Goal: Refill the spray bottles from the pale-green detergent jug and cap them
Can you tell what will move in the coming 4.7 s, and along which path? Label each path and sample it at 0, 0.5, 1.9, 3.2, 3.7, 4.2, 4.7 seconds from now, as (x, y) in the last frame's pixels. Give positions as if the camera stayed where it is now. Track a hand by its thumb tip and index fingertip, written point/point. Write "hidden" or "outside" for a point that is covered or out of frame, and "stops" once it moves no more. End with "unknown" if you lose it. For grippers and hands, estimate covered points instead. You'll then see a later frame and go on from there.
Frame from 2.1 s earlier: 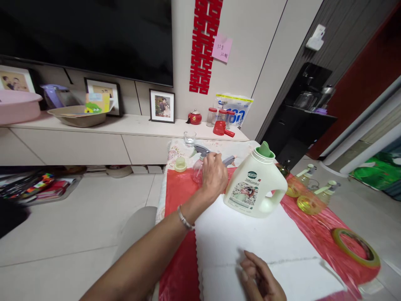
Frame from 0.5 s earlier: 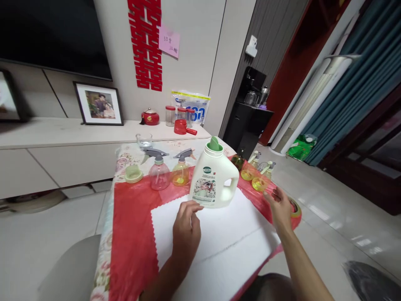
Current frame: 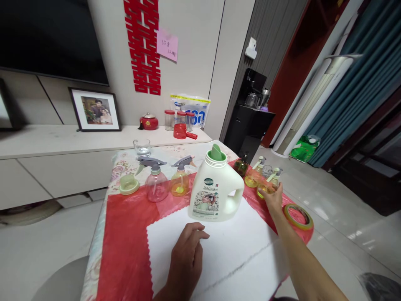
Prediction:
ribbed yellow spray bottle: (266, 189) (275, 197) outside (242, 157) (240, 153) (238, 151) (235, 149)
grey and pale-green spray head: (276, 174) (293, 174) (145, 236) (171, 226) stops
left hand: (194, 241)/(207, 238) (198, 240)/(208, 237) (172, 236)/(178, 216) (189, 226)/(191, 215) stops
right hand: (268, 183)/(272, 182) (267, 196)/(277, 187) outside/(220, 251) (245, 168)/(241, 140) (251, 160)/(234, 137) (254, 156)/(231, 137) (255, 151)/(228, 138)

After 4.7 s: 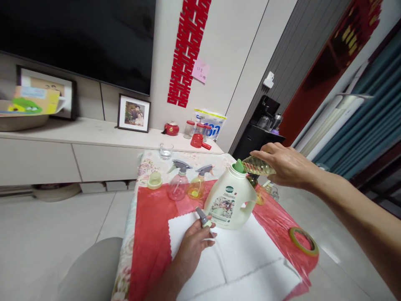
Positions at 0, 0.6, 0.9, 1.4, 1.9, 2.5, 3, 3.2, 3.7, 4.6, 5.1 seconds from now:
ribbed yellow spray bottle: (259, 166) (257, 161) (256, 158) (261, 163) (266, 239) (251, 253) (236, 248) (233, 248) (228, 255) (225, 251) (224, 245)
grey and pale-green spray head: (204, 217) (204, 218) (203, 218) (204, 217) (185, 209) (185, 208) (206, 219) (205, 219) (205, 218) (200, 215) (197, 214)
left hand: (211, 225)/(211, 218) (211, 225)/(211, 218) (211, 225)/(211, 218) (210, 224)/(210, 217) (192, 212)/(189, 211) (195, 213)/(192, 209) (215, 231)/(216, 217) (213, 230)/(215, 218) (211, 228)/(213, 220) (206, 225)/(207, 220) (204, 222)/(204, 216)
right hand: (273, 170)/(251, 156) (272, 162)/(249, 155) (270, 158)/(248, 153) (275, 166)/(255, 153) (269, 250)/(262, 218) (257, 265)/(250, 232) (234, 261)/(237, 227) (231, 262)/(235, 228) (233, 258)/(230, 233) (244, 249)/(235, 231) (234, 259)/(235, 236)

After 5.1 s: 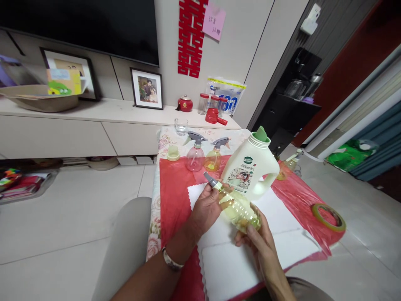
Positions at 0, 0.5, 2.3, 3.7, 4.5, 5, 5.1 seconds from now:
ribbed yellow spray bottle: (240, 211) (200, 172) (203, 171) stops
grey and pale-green spray head: (213, 181) (193, 150) (204, 149) stops
ribbed yellow spray bottle: (283, 171) (283, 171) hidden (249, 244) (252, 233) (288, 237) (299, 230)
grey and pale-green spray head: (296, 156) (296, 156) hidden (238, 198) (236, 195) (212, 178) (214, 179)
left hand: (220, 189)/(220, 184) (206, 166)/(200, 155) (228, 202)/(234, 201) (248, 223)/(244, 204) (241, 207)/(234, 194) (217, 184)/(212, 181) (219, 186)/(215, 182)
right hand: (250, 224)/(252, 205) (242, 233)/(240, 217) unknown

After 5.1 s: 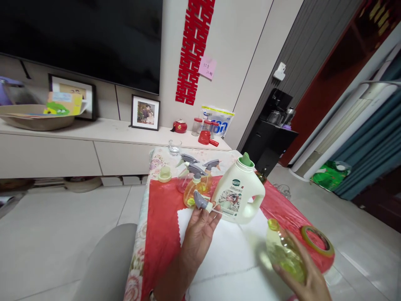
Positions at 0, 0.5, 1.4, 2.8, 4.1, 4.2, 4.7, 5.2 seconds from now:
ribbed yellow spray bottle: (285, 253) (277, 173) (268, 161) (262, 153) (269, 251) (265, 251) (246, 247) (242, 252)
grey and pale-green spray head: (203, 202) (224, 217) (223, 216) (223, 216) (200, 199) (202, 200) (219, 210) (219, 208)
left hand: (209, 209)/(205, 205) (231, 227)/(227, 219) (228, 226)/(226, 219) (228, 225)/(226, 220) (209, 206)/(203, 200) (210, 207)/(205, 201) (226, 220)/(225, 211) (223, 218)/(224, 212)
right hand: (278, 256)/(288, 230) (273, 182)/(278, 158) (277, 168)/(259, 149) (277, 151)/(254, 147) (271, 266)/(266, 232) (266, 267)/(262, 232) (242, 259)/(246, 224) (251, 255)/(244, 232)

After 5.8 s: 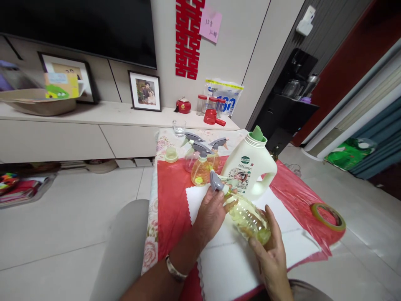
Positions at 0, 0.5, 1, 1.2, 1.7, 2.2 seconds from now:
ribbed yellow spray bottle: (249, 219) (245, 221) (247, 228) (249, 232) (251, 228) (248, 224)
grey and pale-green spray head: (217, 182) (219, 183) (219, 186) (224, 187) (223, 187) (219, 183)
left hand: (224, 191)/(222, 184) (225, 191)/(224, 187) (227, 194)/(228, 191) (230, 198)/(233, 192) (229, 197)/(231, 190) (227, 195)/(228, 188)
right hand: (256, 233)/(268, 208) (254, 236)/(256, 214) (248, 242)/(258, 219) (266, 236)/(247, 226) (266, 233)/(254, 221) (260, 235)/(253, 220)

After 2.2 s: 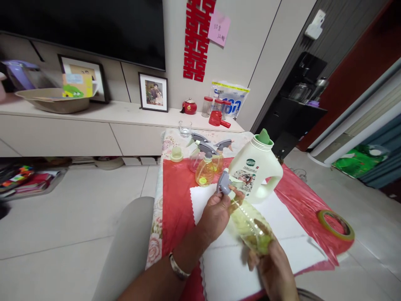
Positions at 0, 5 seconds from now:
ribbed yellow spray bottle: (252, 227) (211, 177)
right hand: (264, 238)/(256, 223) (287, 168)/(307, 161)

